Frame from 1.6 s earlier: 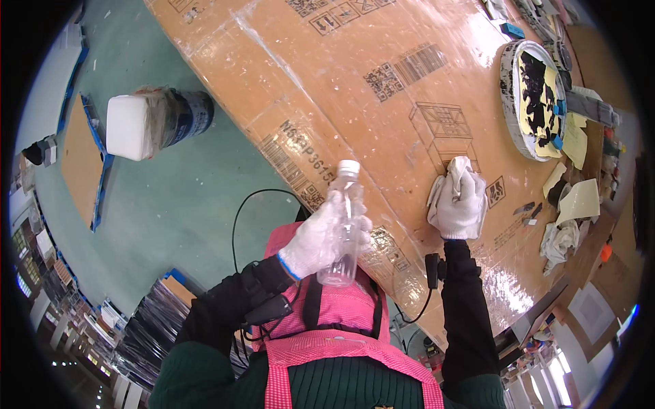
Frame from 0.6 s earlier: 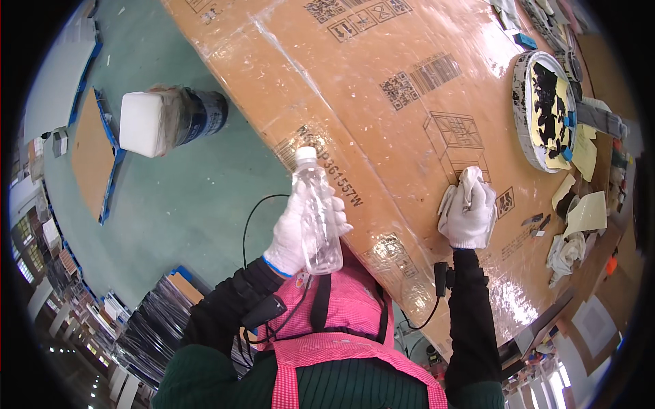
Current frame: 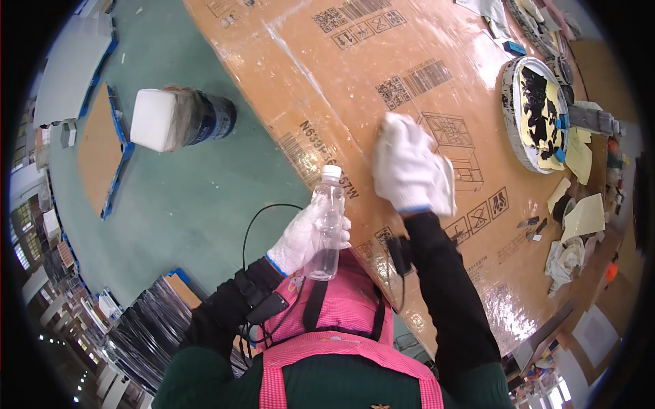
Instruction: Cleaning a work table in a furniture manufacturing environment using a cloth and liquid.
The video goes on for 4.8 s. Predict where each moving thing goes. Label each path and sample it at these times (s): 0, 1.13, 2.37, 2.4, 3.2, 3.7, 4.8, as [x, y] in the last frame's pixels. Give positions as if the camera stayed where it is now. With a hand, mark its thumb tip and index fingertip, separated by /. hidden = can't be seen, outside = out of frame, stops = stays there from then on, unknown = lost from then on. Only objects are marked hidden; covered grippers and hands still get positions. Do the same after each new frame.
clear plastic bottle with white cap: [325, 224] [224, 143] [221, 116] [223, 114] [341, 168] hidden hidden
white wiping cloth: [414, 169] [328, 131] [318, 121] [308, 103] [404, 243] [395, 238] [388, 240]
left hand: [315, 197]/[340, 207] [224, 171]/[239, 126] [210, 130]/[240, 111] [208, 128]/[239, 110] [317, 160]/[354, 165] [355, 274]/[367, 271] [351, 309]/[360, 299]
right hand: [388, 143]/[392, 121] [303, 124]/[303, 111] [284, 122]/[281, 108] [271, 107]/[267, 91] [394, 225]/[404, 226] [412, 198]/[413, 197] [400, 186]/[414, 182]

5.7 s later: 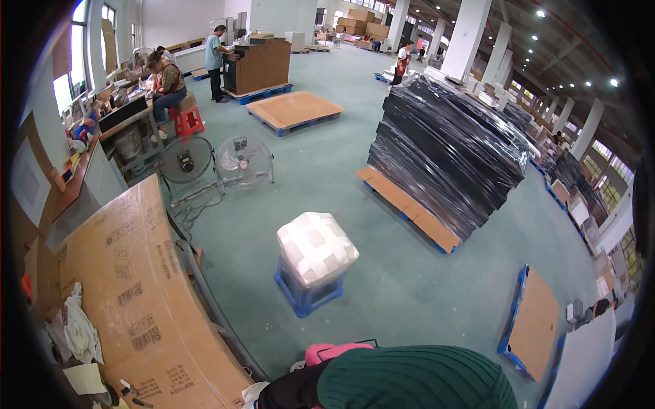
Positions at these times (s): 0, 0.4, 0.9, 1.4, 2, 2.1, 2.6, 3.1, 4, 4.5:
white wiping cloth: [252, 394] [250, 404] outside outside outside outside outside outside outside outside
left hand: [265, 396]/[256, 380] outside/[246, 400] outside outside outside outside outside outside outside outside

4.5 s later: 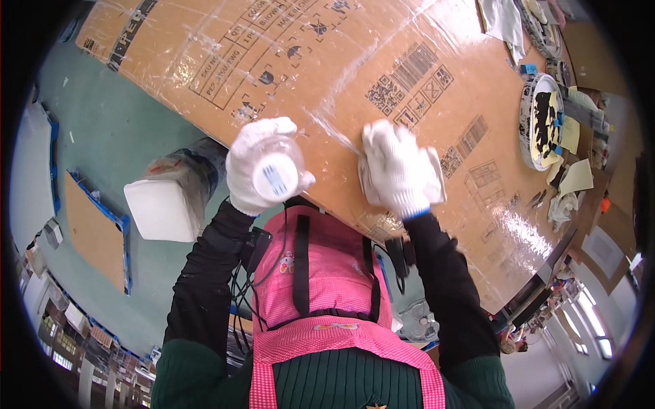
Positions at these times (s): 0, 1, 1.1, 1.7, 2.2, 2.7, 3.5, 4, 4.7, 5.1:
clear plastic bottle with white cap: [277, 166] [269, 166] [270, 166] [257, 158] [265, 164] [273, 164] [295, 169] [260, 139] [337, 148] [300, 159]
white wiping cloth: [401, 169] [375, 211] [371, 203] [451, 125] [457, 113] [449, 113] [387, 30] [439, 150] [446, 142] [449, 146]
left hand: [309, 177]/[272, 120] [303, 178]/[278, 125] [304, 180]/[281, 122] [293, 144]/[269, 110] [298, 148]/[274, 115] [301, 153]/[272, 113] [312, 160]/[285, 121] [277, 157]/[264, 120] [327, 137]/[353, 146] [290, 151]/[315, 165]
right hand: [373, 149]/[378, 141] [340, 210]/[337, 200] [340, 206]/[337, 196] [445, 96]/[450, 89] [450, 81]/[455, 81] [442, 89]/[448, 89] outside [422, 131]/[425, 127] [430, 126]/[433, 117] [433, 129]/[439, 120]

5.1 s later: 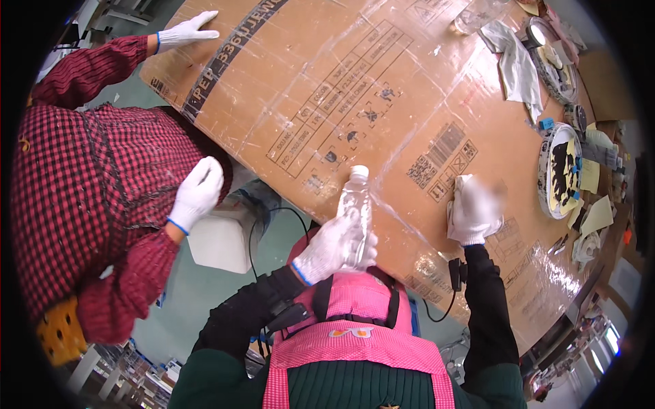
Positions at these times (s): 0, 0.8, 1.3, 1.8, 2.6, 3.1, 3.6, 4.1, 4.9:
clear plastic bottle with white cap: [354, 220] [326, 219] [308, 205] [310, 232] [278, 214] [270, 205] [266, 200] [268, 202] [284, 238]
left hand: [347, 214]/[365, 225] [322, 214]/[338, 222] [299, 199]/[319, 206] [304, 226]/[321, 231] [268, 209]/[289, 211] [259, 198]/[281, 201] [252, 194]/[275, 193] [255, 195]/[280, 198] [276, 235]/[292, 235]

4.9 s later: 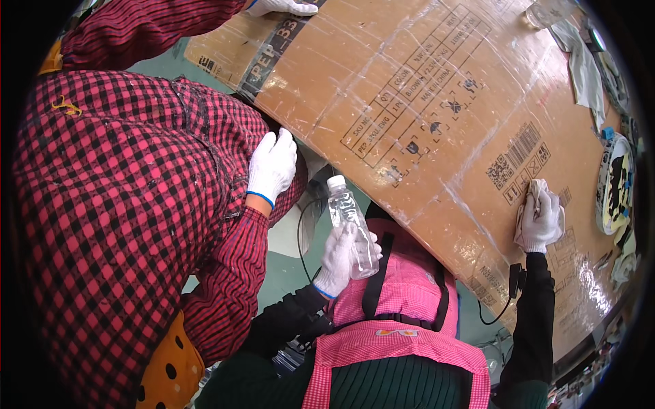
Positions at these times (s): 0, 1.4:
clear plastic bottle with white cap: [352, 228] [394, 232]
left hand: [344, 224]/[360, 225] [399, 238]/[398, 231]

